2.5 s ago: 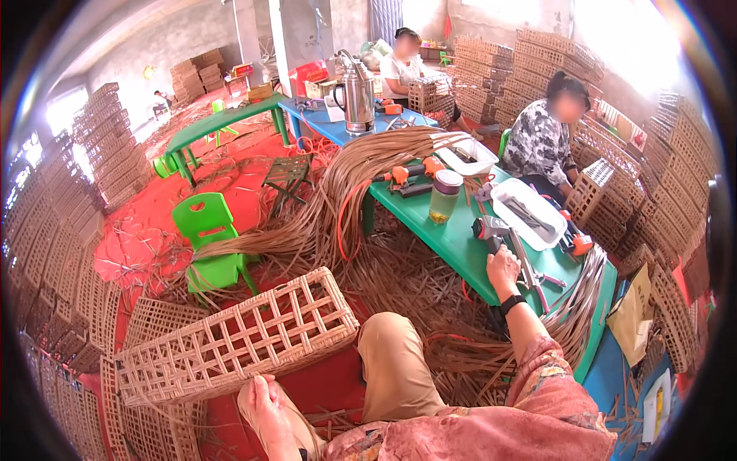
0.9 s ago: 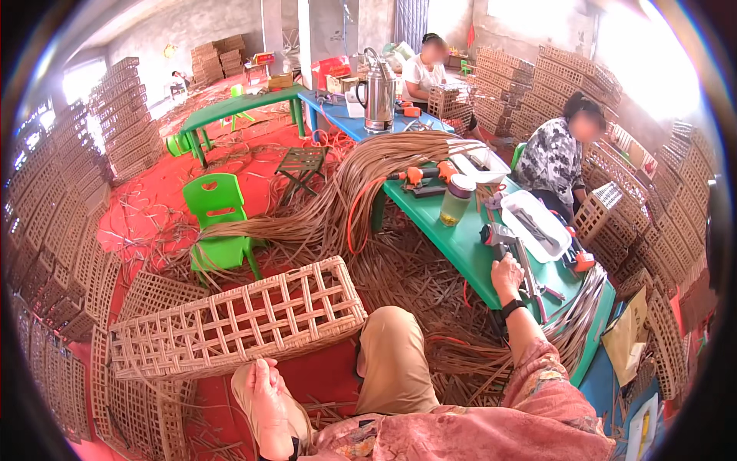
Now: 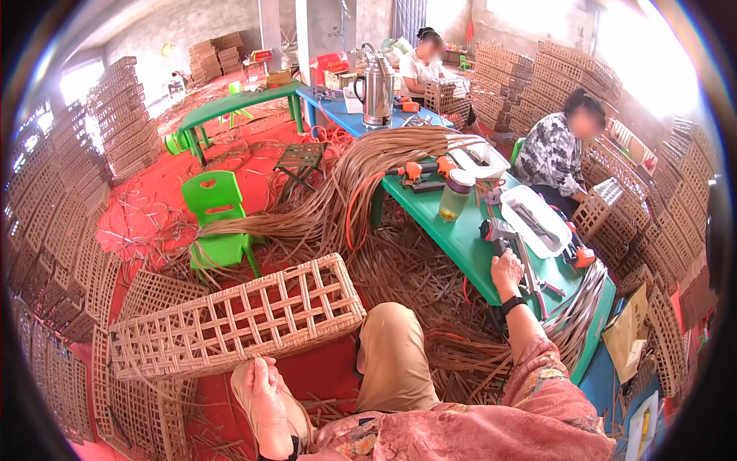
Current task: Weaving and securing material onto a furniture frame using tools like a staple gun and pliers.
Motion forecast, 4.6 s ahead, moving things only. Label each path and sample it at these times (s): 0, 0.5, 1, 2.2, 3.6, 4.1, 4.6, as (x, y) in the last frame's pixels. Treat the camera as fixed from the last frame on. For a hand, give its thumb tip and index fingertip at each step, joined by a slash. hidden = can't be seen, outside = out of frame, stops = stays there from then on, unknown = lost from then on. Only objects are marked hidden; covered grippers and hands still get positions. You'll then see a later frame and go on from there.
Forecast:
woven wicker basket frame: (240, 320) (239, 323) (244, 322) (241, 322) (237, 322) (232, 325) (227, 329)
grey pneumatic staple gun: (501, 237) (500, 237) (501, 239) (502, 238) (501, 239) (496, 238) (501, 256)
right hand: (497, 258)/(508, 254) (493, 257)/(504, 254) (497, 258)/(508, 255) (497, 258)/(509, 255) (491, 256)/(510, 240) (498, 254)/(510, 230) (491, 296)/(517, 238)

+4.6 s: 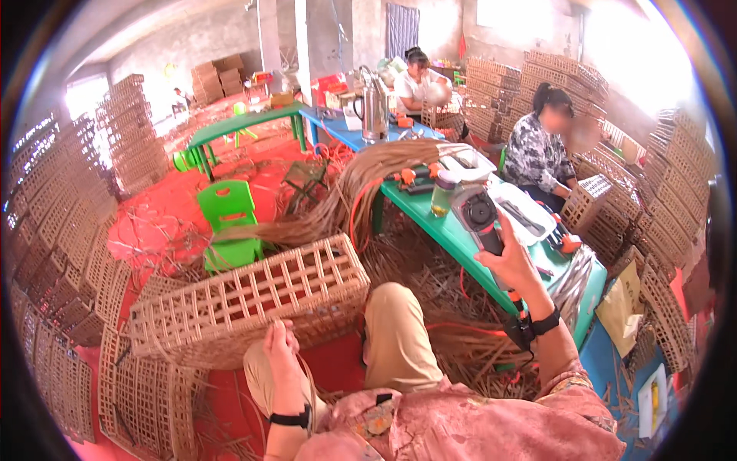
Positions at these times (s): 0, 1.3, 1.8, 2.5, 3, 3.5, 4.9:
woven wicker basket frame: (251, 302) (256, 312) (260, 312) (240, 329) (238, 331) (234, 328) (268, 314)
grey pneumatic staple gun: (484, 225) (377, 321) (395, 312) (324, 341) (318, 340) (321, 328) (470, 263)
tan weaving strip: (306, 371) (309, 386) hidden hidden hidden hidden hidden
left hand: (278, 323)/(290, 327) (282, 342)/(295, 345) (299, 327)/(312, 329) (294, 334)/(309, 336) (295, 332)/(310, 335) (298, 333)/(311, 334) (270, 332)/(281, 352)
right hand: (479, 259)/(496, 210) (394, 354)/(387, 309) (409, 348)/(410, 329) (344, 362)/(350, 350) (332, 357)/(343, 345) (342, 352)/(349, 338) (468, 276)/(476, 249)

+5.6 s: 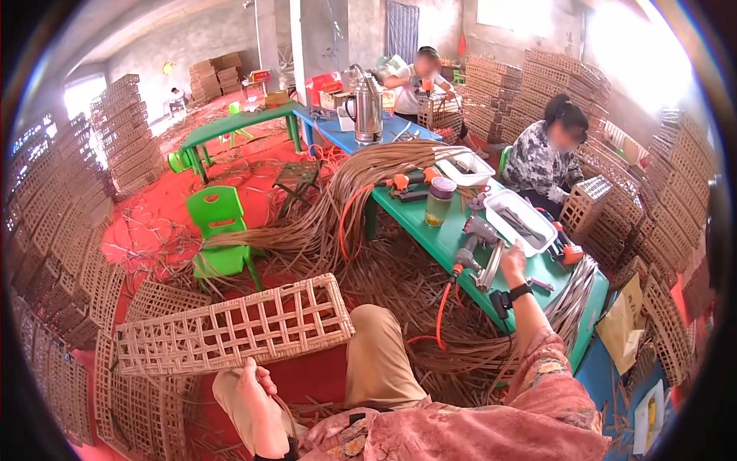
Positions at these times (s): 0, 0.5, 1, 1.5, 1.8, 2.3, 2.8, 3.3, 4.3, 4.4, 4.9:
woven wicker basket frame: (235, 328) (234, 328) (253, 312) (234, 319) (235, 321) (234, 321) (232, 320) (234, 320) (234, 324) stops
pink-handled cutting pliers: (537, 285) (530, 281) (371, 326) (263, 418) (264, 413) (261, 381) (254, 375) (253, 371) (264, 372) (266, 380) (448, 300)
tan weaving strip: (283, 406) (289, 413) (267, 352) (258, 364) (252, 371) (254, 379) (255, 384) (258, 385) (263, 388) (225, 384) hidden
left hand: (250, 362)/(259, 376) (250, 364)/(261, 375) (294, 363)/(302, 350) (251, 383)/(286, 361) (274, 380)/(276, 372) (254, 383)/(271, 379) (255, 390)/(273, 382) (260, 394)/(278, 388) (266, 405)/(279, 400) (235, 416)/(246, 409) (255, 391)/(224, 370)
right hand: (506, 252)/(515, 240) (526, 280)/(530, 280) (434, 301)/(422, 302) (322, 421)/(287, 390) (316, 402)/(293, 358) (307, 364)/(283, 328) (300, 360)/(276, 332) (301, 353)/(279, 334) (296, 375)/(289, 349) (296, 379)/(290, 348) (445, 315)/(468, 282)

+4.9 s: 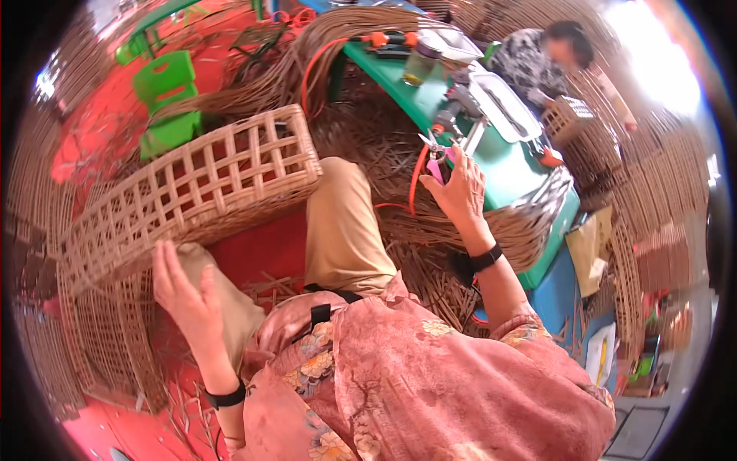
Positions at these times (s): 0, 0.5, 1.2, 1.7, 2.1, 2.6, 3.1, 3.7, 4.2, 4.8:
woven wicker basket frame: (193, 196) (185, 201) (186, 194) (198, 240) (222, 293) (236, 272) (209, 226) (197, 174) (218, 172) (229, 191)
pink-handled cutting pliers: (438, 157) (465, 163) (492, 171) stops
tan weaving strip: (87, 312) (87, 312) (87, 312) (122, 377) (86, 291) (112, 274) (92, 318) hidden hidden hidden
left hand: (205, 264)/(168, 242) (228, 250)/(196, 218) (104, 288)/(111, 281) (86, 355)/(99, 357) (80, 339)/(74, 342) (115, 277)/(121, 302) (103, 307)/(114, 326) (192, 233)/(190, 243) (218, 242)/(203, 247) (238, 286)/(231, 286)
right hand: (428, 177)/(457, 145) (479, 151)/(508, 142) (272, 115)/(276, 87) (277, 171)/(281, 149) (308, 206)/(309, 212) (322, 211)/(320, 217) (323, 159)/(319, 129) (383, 170)/(388, 143) (377, 180)/(387, 156) (384, 176)/(392, 151)

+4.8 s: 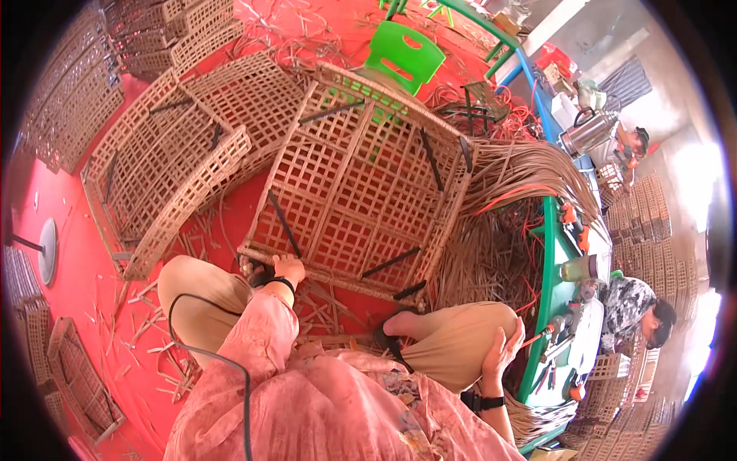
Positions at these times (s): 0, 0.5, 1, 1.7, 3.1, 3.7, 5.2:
tan weaving strip: hidden hidden hidden hidden (342, 148) (353, 119) (355, 144)
left hand: (304, 272)/(296, 263) (321, 241)/(311, 237) (330, 149)/(318, 152) (263, 221)/(249, 219) (340, 146)/(336, 140) (347, 117)/(343, 122) (352, 140)/(353, 142)
right hand: (501, 330)/(520, 318) (499, 318)/(518, 304) (495, 321)/(519, 310) (545, 340)/(542, 326) (361, 128)/(363, 127) (360, 120)/(359, 124) (364, 118)/(362, 123)

